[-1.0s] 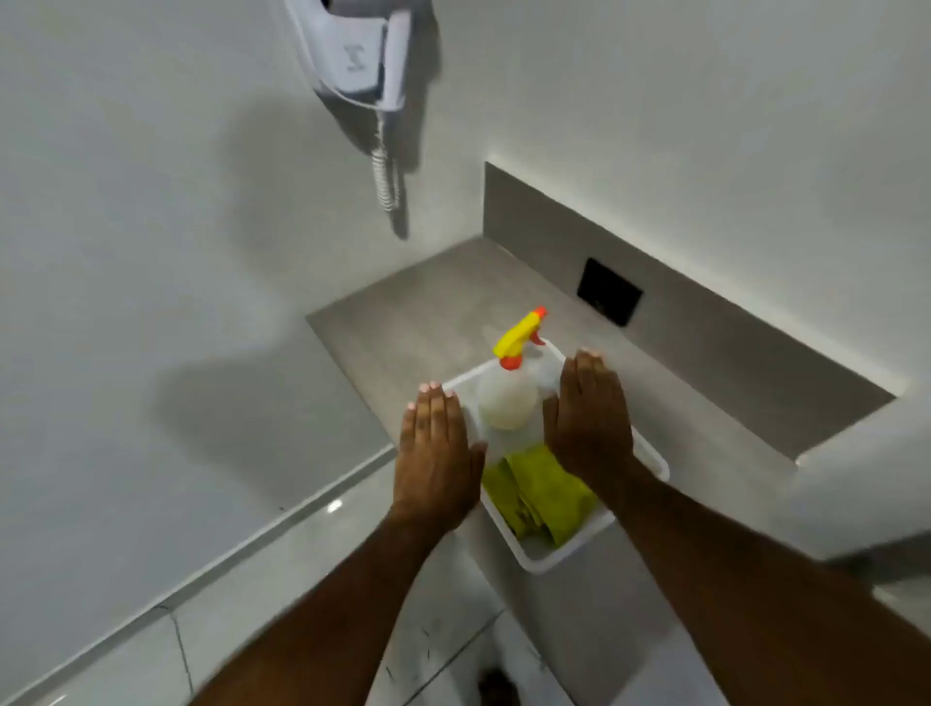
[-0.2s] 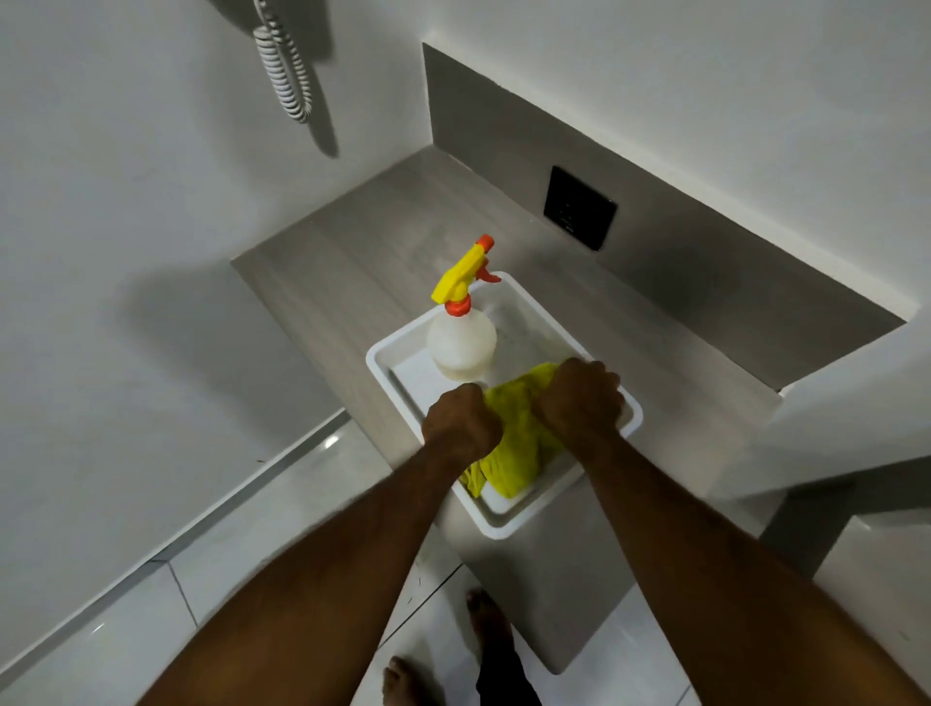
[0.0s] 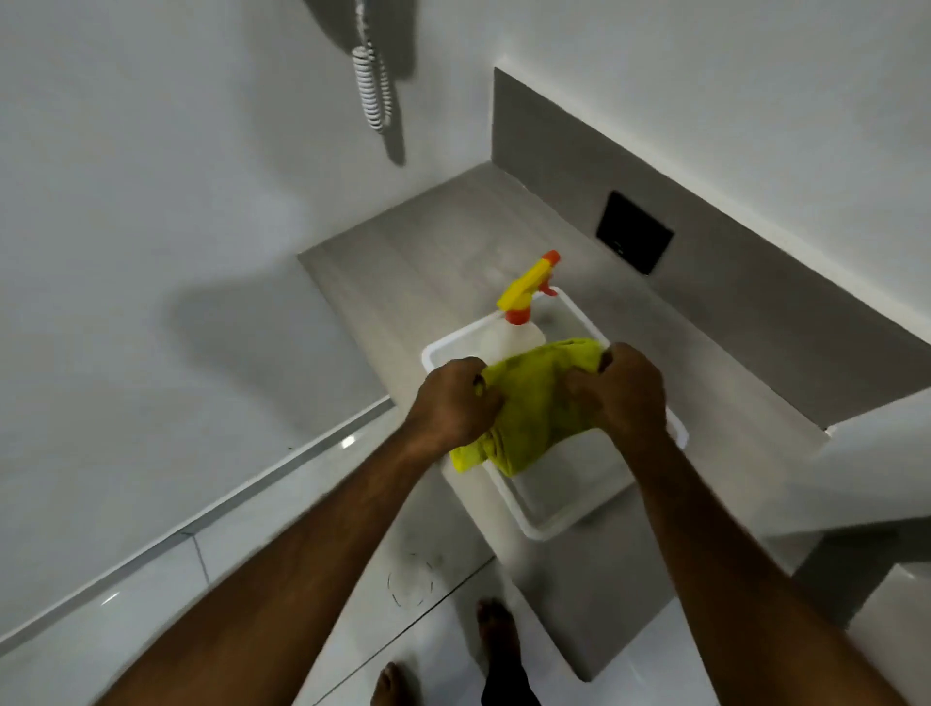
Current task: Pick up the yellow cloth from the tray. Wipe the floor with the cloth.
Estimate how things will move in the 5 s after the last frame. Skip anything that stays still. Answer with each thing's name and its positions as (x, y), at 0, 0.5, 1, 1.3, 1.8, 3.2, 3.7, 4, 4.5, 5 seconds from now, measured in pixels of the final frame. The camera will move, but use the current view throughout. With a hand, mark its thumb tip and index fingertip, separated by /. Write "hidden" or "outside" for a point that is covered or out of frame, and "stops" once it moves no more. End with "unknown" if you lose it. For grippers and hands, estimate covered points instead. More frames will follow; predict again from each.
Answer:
yellow cloth: (531, 403) (198, 489) (359, 565) (400, 591) (412, 582) (419, 570) (430, 562) (401, 582) (405, 593) (415, 583)
left hand: (497, 394)/(479, 399) (198, 488)/(182, 500) (340, 579)/(347, 582) (380, 605)/(382, 609) (360, 618)/(329, 568) (362, 616)/(330, 566) (379, 616)/(353, 560) stops
right hand: (561, 370)/(587, 370) (271, 451)/(278, 448) (377, 549)/(376, 540) (419, 573)/(418, 568) (408, 575)/(430, 565) (416, 574)/(407, 555) (423, 570)/(421, 546) (392, 593)/(389, 567) (399, 604)/(389, 581) (413, 598)/(399, 577)

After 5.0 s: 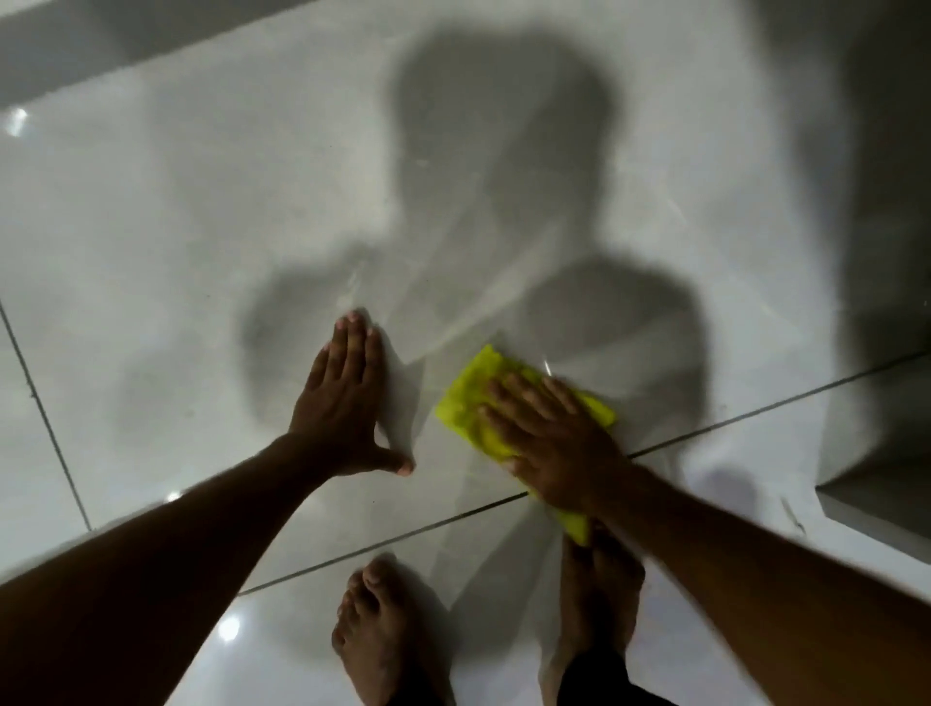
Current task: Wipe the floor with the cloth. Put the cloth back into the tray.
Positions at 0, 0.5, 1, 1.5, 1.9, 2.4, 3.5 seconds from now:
yellow cloth: (527, 429) (489, 411) (501, 413) hidden hidden hidden hidden
left hand: (420, 474)/(367, 324) (366, 464)/(364, 322) (441, 417)/(422, 407) unknown
right hand: (510, 455)/(486, 402) (485, 444)/(442, 397) (531, 421)/(566, 410) unknown

